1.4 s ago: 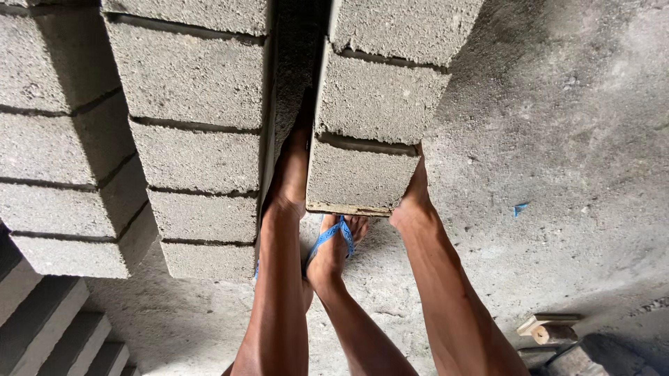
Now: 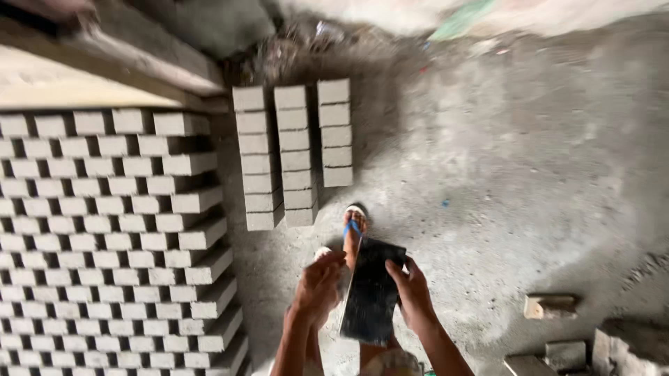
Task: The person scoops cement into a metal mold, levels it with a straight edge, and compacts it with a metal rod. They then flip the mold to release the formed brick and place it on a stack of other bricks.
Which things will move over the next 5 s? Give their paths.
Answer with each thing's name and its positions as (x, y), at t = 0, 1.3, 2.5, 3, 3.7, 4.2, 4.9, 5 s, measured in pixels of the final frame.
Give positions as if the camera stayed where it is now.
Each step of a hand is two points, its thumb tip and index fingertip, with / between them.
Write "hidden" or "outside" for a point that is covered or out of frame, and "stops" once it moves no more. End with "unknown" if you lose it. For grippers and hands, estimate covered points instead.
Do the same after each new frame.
black rectangular base plate: (373, 289) outside outside outside stops
left hand: (339, 270)/(349, 258) outside outside outside outside/(600, 365) outside/(590, 373) outside outside
right hand: (388, 266)/(389, 262) outside outside outside outside outside outside outside

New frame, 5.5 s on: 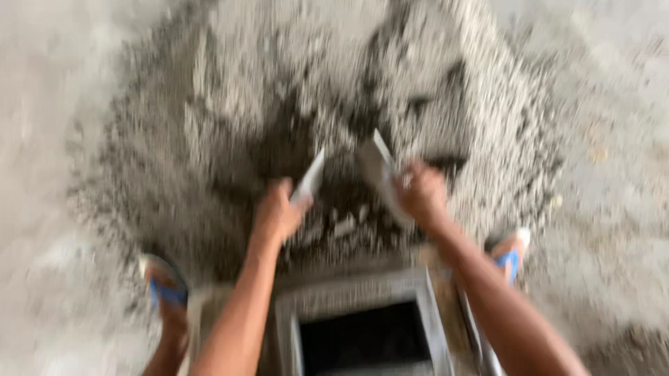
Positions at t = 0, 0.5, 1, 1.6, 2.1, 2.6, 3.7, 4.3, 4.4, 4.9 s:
flat metal scraper: (309, 178) outside (299, 112) (288, 181) (268, 201) (300, 256) (287, 292) (322, 328) (343, 344) (246, 289)
flat metal scraper: (383, 175) outside (354, 98) (380, 166) (408, 175) (406, 238) (342, 347) outside outside (317, 259)
left hand: (309, 205)/(291, 192) (219, 35)/(215, 38) (291, 145)/(291, 140) (289, 215)/(293, 210) (270, 250)/(279, 239) (287, 308)/(287, 296) (301, 363)/(286, 336) (296, 375)/(311, 329) (311, 375)/(339, 343) (256, 321)/(240, 296)
right hand: (392, 175)/(406, 170) outside/(471, 8) (369, 122)/(371, 122) (384, 190)/(378, 196) (410, 212)/(397, 221) (419, 270)/(407, 297) (387, 357)/(358, 358) outside outside (343, 270)/(352, 267)

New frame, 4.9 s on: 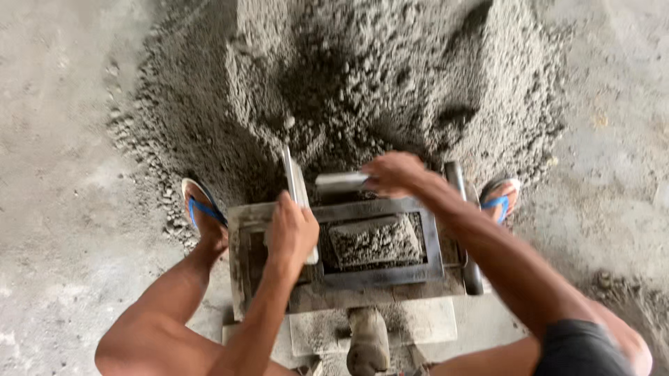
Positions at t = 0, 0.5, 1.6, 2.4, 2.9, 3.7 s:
flat metal scraper: (297, 193) (327, 208) (355, 135) (353, 139) stops
flat metal scraper: (348, 183) (361, 235) (407, 173) (415, 141) stops
wooden tamping block: hidden (230, 355) (230, 355) (230, 355) outside (377, 219)
steel rod: (463, 228) (463, 228) (463, 228) hidden hidden (473, 207)
left hand: (305, 215)/(289, 201) (325, 260)/(316, 234) (322, 163)/(331, 152) (166, 252)/(163, 242) outside (402, 242)/(382, 204)
right hand: (369, 191)/(376, 191) (394, 236)/(378, 239) (448, 194)/(447, 191) (171, 249)/(205, 260) outside (471, 204)/(484, 196)

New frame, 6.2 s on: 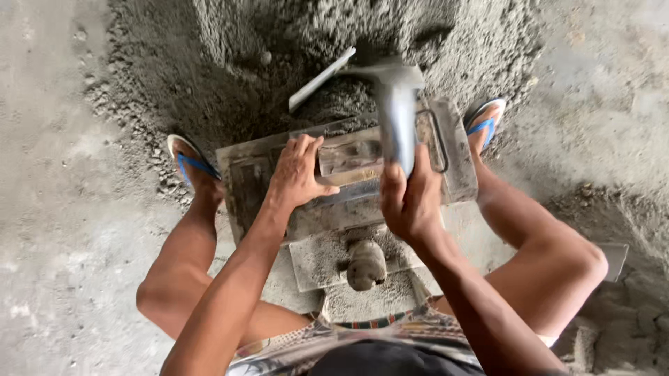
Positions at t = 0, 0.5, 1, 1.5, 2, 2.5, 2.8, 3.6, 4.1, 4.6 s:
flat metal scraper: (613, 261) (613, 261) (613, 261) (613, 261) (613, 261) (613, 261) (613, 261) (613, 261) (623, 283) (522, 288)
wooden tamping block: (345, 160) (353, 165) (359, 156) (362, 152) (197, 158) (221, 251) (232, 304) stops
steel rod: (398, 131) (385, 197) (430, 185) (423, 134) stops
left hand: (335, 198)/(321, 147) (334, 203)/(321, 146) (372, 184)/(351, 134) (372, 175)/(368, 145) (199, 195)/(172, 170) (223, 268)/(199, 260) (179, 226)/(166, 217) (414, 179)/(398, 145) (634, 230)/(613, 212) outside/(653, 269)
right hand: (390, 167)/(395, 155) (374, 161)/(377, 196) (420, 158)/(412, 186) (414, 153)/(401, 133) (198, 195)/(173, 164) (212, 284)/(195, 264) (159, 258)/(136, 242) (459, 201)/(444, 183) (596, 259)/(598, 266) (519, 289)/(512, 293)

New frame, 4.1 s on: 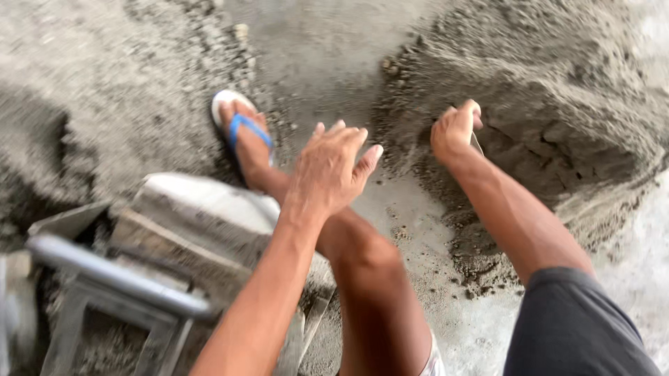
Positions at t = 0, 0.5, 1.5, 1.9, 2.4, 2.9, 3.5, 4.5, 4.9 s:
flat metal scraper: (476, 141) (423, 211) (371, 139) outside outside outside (57, 340) outside outside
left hand: (383, 159)/(366, 137) (486, 149)/(463, 137) (191, 217)/(189, 172) outside outside outside outside outside outside
right hand: (439, 138)/(450, 138) (418, 217)/(419, 221) (379, 172)/(397, 165) outside (74, 367)/(77, 324) outside/(78, 354) (135, 320)/(129, 281) outside/(132, 358) outside/(111, 327)

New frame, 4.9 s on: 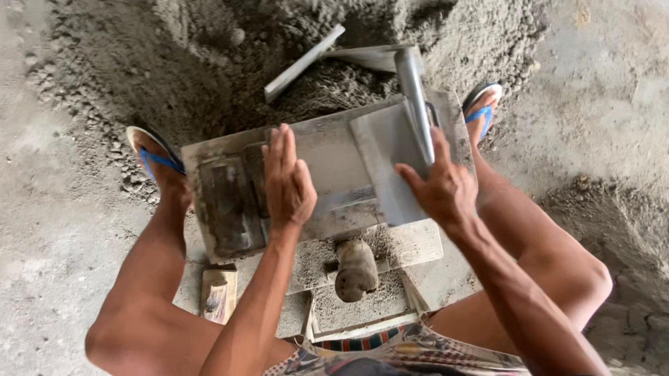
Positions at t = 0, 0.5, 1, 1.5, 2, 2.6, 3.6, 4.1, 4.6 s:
flat metal scraper: (393, 165) (455, 165) (416, 145) (490, 175) outside (590, 323) hidden hidden hidden
steel rod: (418, 113) (418, 113) (418, 113) (418, 113) (418, 113) (418, 113) (418, 113) (418, 113) (362, 160)
dark press plate with handle: (227, 205) (227, 205) (227, 205) (227, 205) (227, 205) (227, 205) (227, 205) (163, 225) (273, 195)
left hand: (300, 165)/(293, 133) (322, 168)/(320, 135) (395, 135)/(388, 98) (450, 139)/(475, 103) outside (617, 327)/(593, 301) (322, 192)/(324, 186) (173, 216)/(140, 233) (271, 226)/(253, 191)
right hand: (394, 172)/(430, 136) (455, 170)/(479, 155) (421, 174)/(432, 162) (499, 207)/(500, 212) outside (578, 351)/(578, 342) (349, 209)/(346, 196) (274, 233)/(250, 223) (379, 192)/(384, 194)

